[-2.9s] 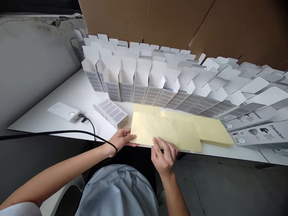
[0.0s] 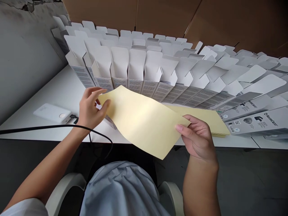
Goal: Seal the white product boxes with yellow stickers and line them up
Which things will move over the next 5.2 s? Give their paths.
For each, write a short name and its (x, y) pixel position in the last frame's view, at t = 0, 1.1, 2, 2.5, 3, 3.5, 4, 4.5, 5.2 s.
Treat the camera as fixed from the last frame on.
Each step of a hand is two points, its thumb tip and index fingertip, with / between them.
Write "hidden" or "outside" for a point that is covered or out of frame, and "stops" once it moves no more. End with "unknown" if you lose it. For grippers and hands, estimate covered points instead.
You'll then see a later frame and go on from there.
yellow sticker sheet: (145, 122) (161, 136) (187, 135) (187, 135) (187, 136) (193, 139) (182, 131) (189, 126) (165, 129)
left hand: (110, 101)/(107, 92) (165, 123)/(167, 116) (162, 144)/(169, 138) (162, 143)/(170, 137) (161, 142)/(169, 137) (161, 139)/(168, 138) (166, 135)/(171, 133) (174, 106)/(173, 106) (138, 110)/(138, 110)
right hand: (176, 125)/(174, 122) (177, 127)/(175, 132) (171, 142)/(165, 141) (172, 142)/(166, 141) (171, 142)/(166, 142) (172, 141)/(166, 141) (173, 140)/(169, 140) (171, 129)/(173, 134) (144, 138)/(141, 140)

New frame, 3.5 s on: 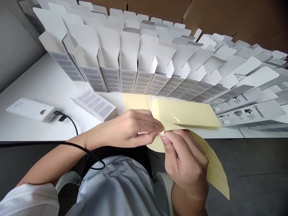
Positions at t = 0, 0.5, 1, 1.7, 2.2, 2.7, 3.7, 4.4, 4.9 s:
yellow sticker sheet: (189, 135) (178, 126) (184, 121) (160, 124) (163, 117) stops
white product box: (97, 106) (97, 106) (97, 106) (97, 106) (97, 106) (97, 106) (92, 104) stops
left hand: (156, 137)/(163, 136) (161, 133)/(167, 130) (171, 99)/(169, 100) (130, 104)/(130, 105) (119, 110)/(121, 107) (110, 123)/(114, 119) (112, 116)/(110, 108) stops
right hand: (167, 138)/(161, 139) (169, 137)/(164, 138) (166, 124)/(168, 129) (137, 134)/(135, 135) (138, 127)/(136, 131) (129, 119)/(123, 127) (114, 111)/(115, 115) (111, 111)/(115, 116) (109, 111)/(114, 116)

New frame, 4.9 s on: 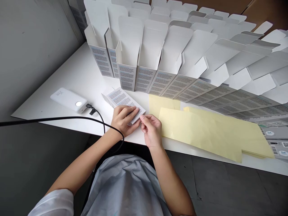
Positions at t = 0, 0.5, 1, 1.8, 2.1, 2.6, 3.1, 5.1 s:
white product box: (126, 105) (125, 105) (125, 104) (125, 104) (125, 105) (124, 103) (124, 104) (106, 58)
left hand: (140, 119)/(139, 110) (140, 119)/(138, 110) (139, 121)/(138, 110) (138, 123)/(138, 111) (138, 123)/(138, 110) (138, 122)/(137, 110) (139, 122)/(138, 109) (81, 16)/(80, 15)
right hand: (141, 115)/(142, 119) (139, 115)/(141, 120) (142, 113)/(140, 112) (140, 113)/(140, 114) (139, 114)/(140, 113) (133, 115)/(140, 113) (139, 110)/(140, 115) unknown

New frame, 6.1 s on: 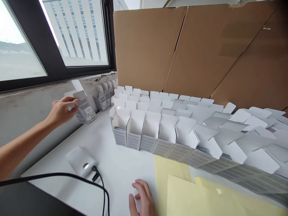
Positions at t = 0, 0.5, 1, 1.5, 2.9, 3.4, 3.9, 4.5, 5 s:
yellow sticker sheet: (209, 201) (209, 201) (209, 201) (217, 213) (197, 212) outside outside outside outside
white product box: (84, 108) (117, 185) (130, 199) (134, 188) (134, 194) stops
left hand: (78, 107)/(81, 101) (102, 187)/(107, 151) (128, 185)/(128, 158) (132, 168)/(130, 152) outside/(176, 185) outside outside outside outside

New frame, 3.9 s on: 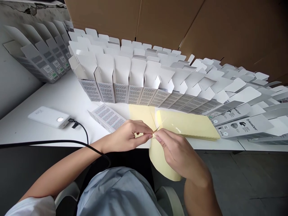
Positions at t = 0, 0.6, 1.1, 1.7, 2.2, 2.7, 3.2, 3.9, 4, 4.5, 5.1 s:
yellow sticker sheet: (162, 150) (161, 152) (160, 150) (173, 122) (177, 122) stops
left hand: (152, 137)/(155, 138) (152, 137)/(157, 137) (153, 137)/(153, 136) (139, 121)/(138, 123) (125, 123)/(128, 119) (122, 130)/(122, 124) (124, 129)/(123, 120) stops
right hand: (162, 140)/(159, 146) (161, 139)/(158, 145) (160, 139)/(157, 145) (168, 108)/(167, 111) (148, 116)/(146, 124) (132, 124)/(134, 128) (128, 125)/(126, 128) (124, 125)/(125, 129) stops

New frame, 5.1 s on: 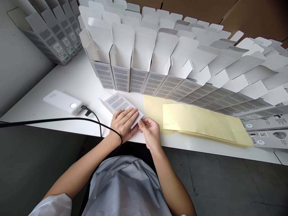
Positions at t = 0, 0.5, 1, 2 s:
left hand: (139, 123)/(138, 113) (138, 123)/(138, 113) (138, 122)/(138, 112) (129, 124)/(121, 106)
right hand: (137, 120)/(140, 123) (134, 124)/(140, 114) (137, 121)/(141, 115) (136, 116)/(136, 113)

